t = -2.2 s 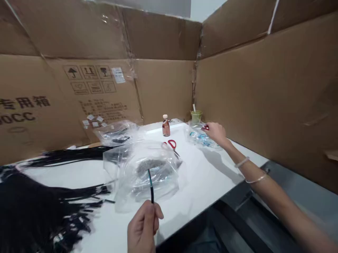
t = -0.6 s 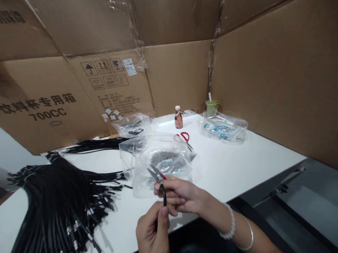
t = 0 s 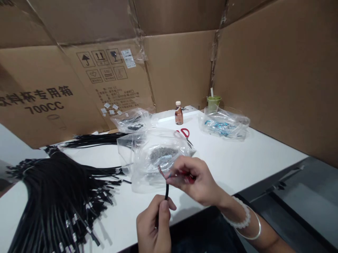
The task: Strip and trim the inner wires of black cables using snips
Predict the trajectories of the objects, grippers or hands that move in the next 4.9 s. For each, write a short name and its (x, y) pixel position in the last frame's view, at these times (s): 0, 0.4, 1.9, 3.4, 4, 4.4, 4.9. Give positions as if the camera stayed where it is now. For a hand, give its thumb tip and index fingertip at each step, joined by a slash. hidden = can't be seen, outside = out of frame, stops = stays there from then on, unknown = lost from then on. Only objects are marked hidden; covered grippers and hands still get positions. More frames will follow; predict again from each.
black cable with exposed colored wires: (167, 190) (162, 195) (161, 198) (199, 234) (194, 193) (192, 197) (190, 201)
red-handled thread snips: (186, 176) (190, 223) (182, 185) hidden (213, 165) (209, 167) (208, 172)
left hand: (166, 197)/(174, 215) (156, 198)/(163, 217) (154, 202)/(163, 223) (199, 215)/(202, 251) (188, 196)/(190, 226) (190, 200)/(178, 225) (189, 203)/(177, 233)
right hand: (165, 184)/(167, 182) (178, 208)/(161, 208) (170, 200)/(186, 194) (203, 197)/(184, 188) (195, 178)/(197, 182) (192, 179)/(191, 183) (192, 190)/(193, 192)

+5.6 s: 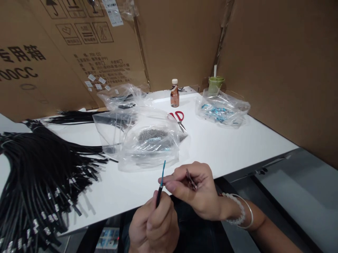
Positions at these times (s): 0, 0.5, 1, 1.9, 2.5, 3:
black cable with exposed colored wires: (159, 195) (158, 200) (166, 198) (171, 195) (175, 194) (167, 186)
red-handled thread snips: (192, 182) (193, 200) (195, 169) (198, 162) (202, 166) (201, 170)
left hand: (158, 196)/(150, 224) (161, 189)/(148, 223) (169, 192)/(152, 223) (175, 191)/(156, 220) (178, 191)/(164, 214) (164, 188)/(171, 197)
right hand: (162, 187)/(170, 199) (164, 196)/(163, 200) (168, 178)/(162, 177) (173, 173)/(169, 177) (177, 183)/(175, 180) (166, 179)/(185, 182)

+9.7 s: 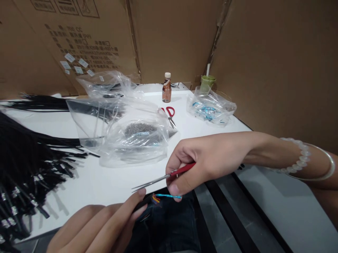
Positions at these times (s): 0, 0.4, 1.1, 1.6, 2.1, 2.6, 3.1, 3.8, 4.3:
black cable with exposed colored wires: (145, 201) (141, 199) (140, 187) (140, 193) (141, 197) (144, 207) (131, 185) stops
red-handled thread snips: (169, 176) (169, 178) (177, 132) (178, 162) (174, 176) (168, 158) (173, 164) (163, 170) (163, 170)
right hand: (172, 204)/(183, 201) (166, 214)/(189, 198) (150, 151)/(151, 148) (137, 182)/(145, 171) (145, 178)/(144, 180) (150, 195)/(147, 195) (156, 192)/(159, 166) (158, 177)/(164, 173) (153, 180)/(162, 174)

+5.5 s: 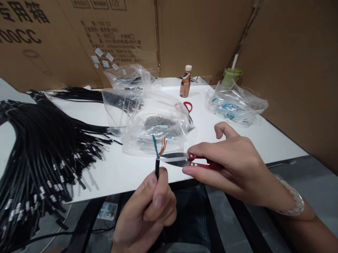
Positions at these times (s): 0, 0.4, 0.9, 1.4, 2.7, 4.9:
black cable with exposed colored wires: (157, 169) (157, 170) (156, 168) (166, 167) (179, 174) (146, 155)
red-handled thread snips: (190, 160) (191, 160) (190, 160) (190, 158) (207, 194) hidden
left hand: (157, 175)/(148, 211) (158, 174)/(146, 210) (156, 174)/(145, 208) (169, 170)/(163, 204) (177, 175)/(176, 189) (144, 164)/(152, 158)
right hand: (182, 167)/(190, 167) (182, 169)/(195, 171) (179, 167)/(192, 171) (185, 167)/(193, 164) (197, 165)/(202, 174) unknown

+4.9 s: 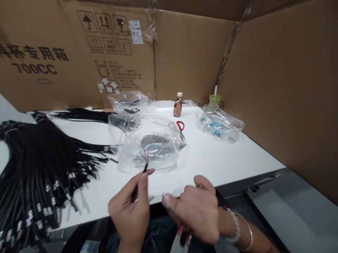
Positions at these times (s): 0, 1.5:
black cable with exposed colored wires: (144, 171) (177, 169)
left hand: (143, 179)/(149, 173) (174, 170)/(178, 183)

